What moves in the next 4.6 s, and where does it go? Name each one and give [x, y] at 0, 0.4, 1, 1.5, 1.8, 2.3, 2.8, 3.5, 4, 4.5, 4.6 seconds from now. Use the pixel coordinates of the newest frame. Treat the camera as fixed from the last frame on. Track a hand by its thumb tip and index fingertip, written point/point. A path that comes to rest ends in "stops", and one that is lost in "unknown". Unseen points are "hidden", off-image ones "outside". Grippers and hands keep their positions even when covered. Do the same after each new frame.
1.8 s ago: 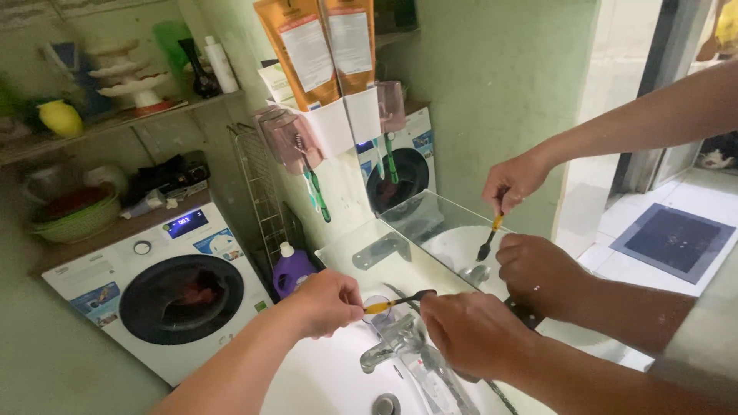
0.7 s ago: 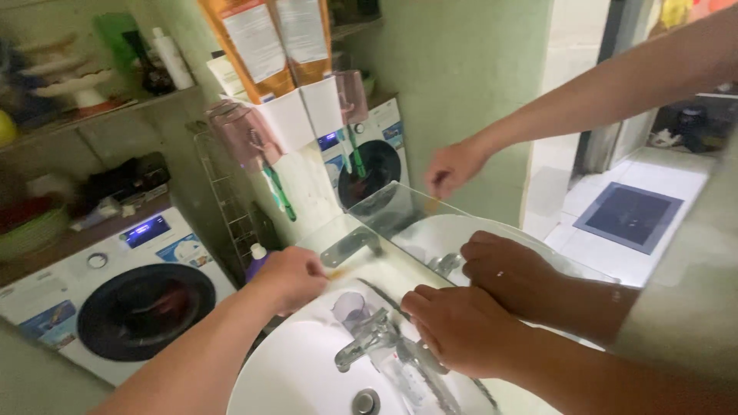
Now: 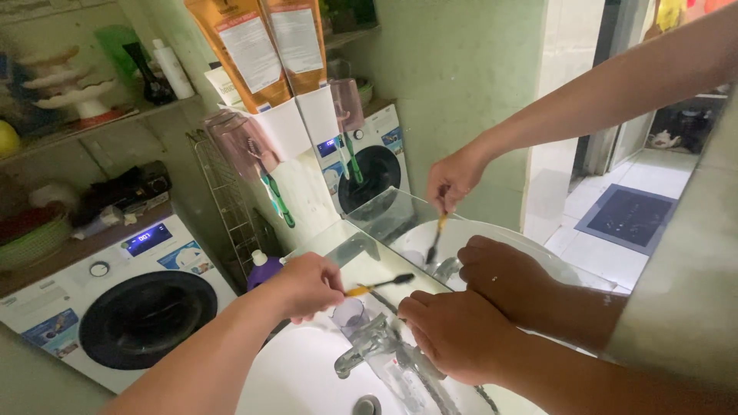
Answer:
yellow and black toothbrush: [356, 290] [350, 288] [377, 321] [338, 280] [346, 283] [325, 266] [339, 281] [264, 295] [297, 315] [286, 316] [256, 311]
left hand: [335, 297]/[333, 296] [340, 300]/[337, 300] [352, 320]/[351, 318] [324, 294]/[321, 290] [324, 287]/[322, 285] [310, 281]/[310, 280] [318, 290]/[316, 284] [262, 311]/[258, 310] [279, 322]/[275, 322] [268, 330]/[276, 333] [252, 329]/[263, 332]

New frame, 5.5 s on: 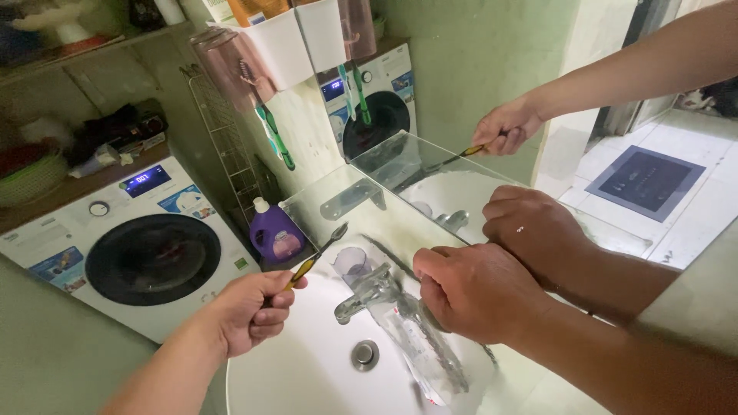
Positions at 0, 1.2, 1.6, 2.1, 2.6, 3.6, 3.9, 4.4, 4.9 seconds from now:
yellow and black toothbrush: [300, 273] [333, 253] [349, 256] [370, 272] [356, 282] [297, 369] [305, 373] [306, 377] [334, 355]
left hand: [289, 276]/[301, 287] [320, 259]/[333, 269] [340, 258]/[355, 268] [350, 261]/[363, 275] [343, 287]/[358, 299] [291, 379]/[298, 391] [301, 386]/[305, 393] [308, 388]/[310, 397] [340, 357]/[339, 373]
right hand: [427, 284]/[436, 282] [431, 285]/[436, 282] [431, 285]/[437, 280] [432, 288]/[437, 283] [431, 284]/[435, 280] [323, 326]/[340, 308] [334, 311]/[337, 312] [371, 300]/[373, 302] [374, 306]/[380, 303]

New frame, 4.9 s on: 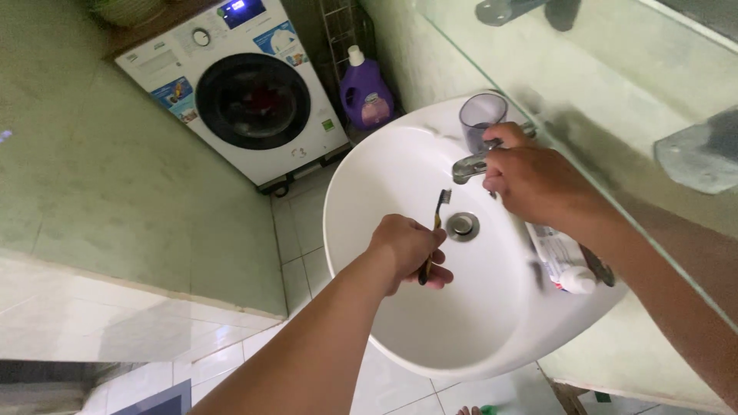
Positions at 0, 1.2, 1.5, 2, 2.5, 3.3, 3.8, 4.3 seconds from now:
yellow and black toothbrush: [436, 229] [443, 237] [441, 235] [455, 229] [455, 219] [453, 227] [439, 241] [403, 244]
chrome faucet lever: [511, 136] [519, 125] [519, 125] [519, 125] [519, 125] [528, 127] [523, 141] [522, 146]
left hand: [444, 233]/[438, 249] [454, 242]/[447, 261] [451, 240]/[441, 254] [467, 236]/[457, 247] [464, 222]/[457, 234] [462, 229]/[458, 243] [448, 245]/[442, 259] [410, 266]/[407, 261]
right hand: [490, 187]/[499, 185] [475, 202]/[471, 200] [450, 186]/[446, 187] [447, 178]/[441, 188] [456, 176]/[448, 178] [519, 150]/[499, 165] [497, 143]/[495, 177] [442, 230]/[438, 214]

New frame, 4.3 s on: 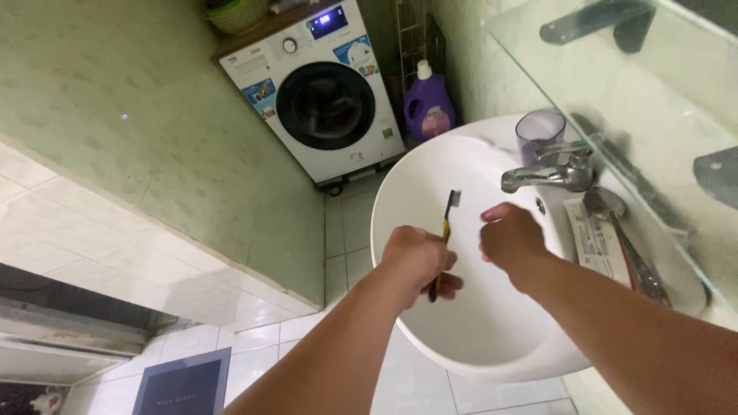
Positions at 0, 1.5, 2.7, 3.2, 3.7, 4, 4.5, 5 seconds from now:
yellow and black toothbrush: [445, 236] [511, 125] [556, 101] [581, 111] [559, 74] [560, 98] [512, 47] [544, 66]
left hand: [448, 256]/[446, 253] [522, 141]/[481, 160] [541, 109]/[518, 113] [562, 107]/[540, 112] [553, 93]/[529, 93] [542, 101]/[521, 106] [502, 57]/[480, 62] [525, 77]/[511, 80]
right hand: [484, 235]/[482, 221] [737, 155]/[698, 159] [718, 168]/[691, 183] [692, 174]/[679, 180] [693, 175]/[685, 177] [693, 187]/[681, 184] outside outside

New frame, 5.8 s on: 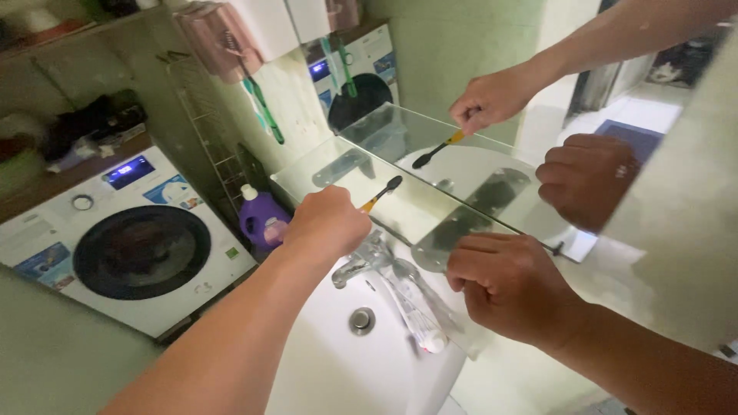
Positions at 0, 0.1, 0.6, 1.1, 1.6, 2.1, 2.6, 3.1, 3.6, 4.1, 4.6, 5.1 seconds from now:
yellow and black toothbrush: [367, 207] [390, 213] [466, 263] [448, 270] [404, 214] [425, 199] [426, 204] [397, 215] [358, 214] [379, 266] [361, 291] [313, 257]
left hand: [361, 218]/[351, 219] [373, 229]/[369, 225] [453, 271]/[430, 277] [436, 280]/[417, 283] [397, 218]/[384, 211] [421, 205]/[409, 199] [418, 206]/[405, 200] [385, 220]/[375, 216] [349, 222]/[334, 227] [367, 273]/[346, 279] [353, 299]/[336, 308] [314, 269]/[302, 279]
right hand: [474, 276]/[468, 282] [494, 279]/[488, 288] [502, 296]/[504, 311] [517, 298]/[514, 316] [515, 290]/[509, 294] [480, 288]/[484, 297] [488, 279]/[482, 282] [473, 251]/[468, 258] [473, 254]/[464, 262] [494, 256]/[491, 269] [466, 279]/[453, 290] [407, 305]/[399, 316]

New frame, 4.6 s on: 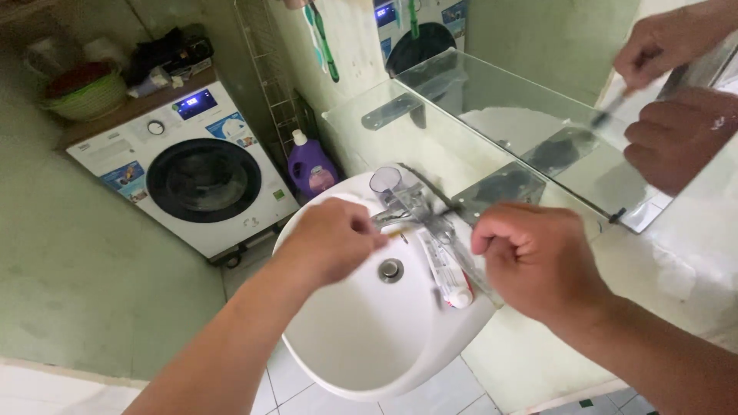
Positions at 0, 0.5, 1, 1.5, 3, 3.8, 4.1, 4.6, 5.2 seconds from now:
yellow and black toothbrush: [392, 235] [350, 199] [377, 184] [384, 219] [364, 141] [362, 109] [342, 126] [314, 164] [341, 151]
left hand: [383, 242]/[366, 248] [349, 210]/[336, 218] [376, 198]/[365, 210] [377, 229]/[362, 240] [365, 153]/[355, 156] [353, 119]/[349, 127] [336, 141]/[333, 144] [316, 170]/[313, 183] [334, 147]/[342, 160]
right hand: [501, 233]/[486, 241] [436, 250]/[427, 258] [481, 164]/[462, 169] [477, 167]/[458, 171] [483, 163]/[465, 168] [529, 162]/[537, 157] [469, 178]/[465, 180] [469, 173]/[458, 176] [469, 172]/[457, 178]

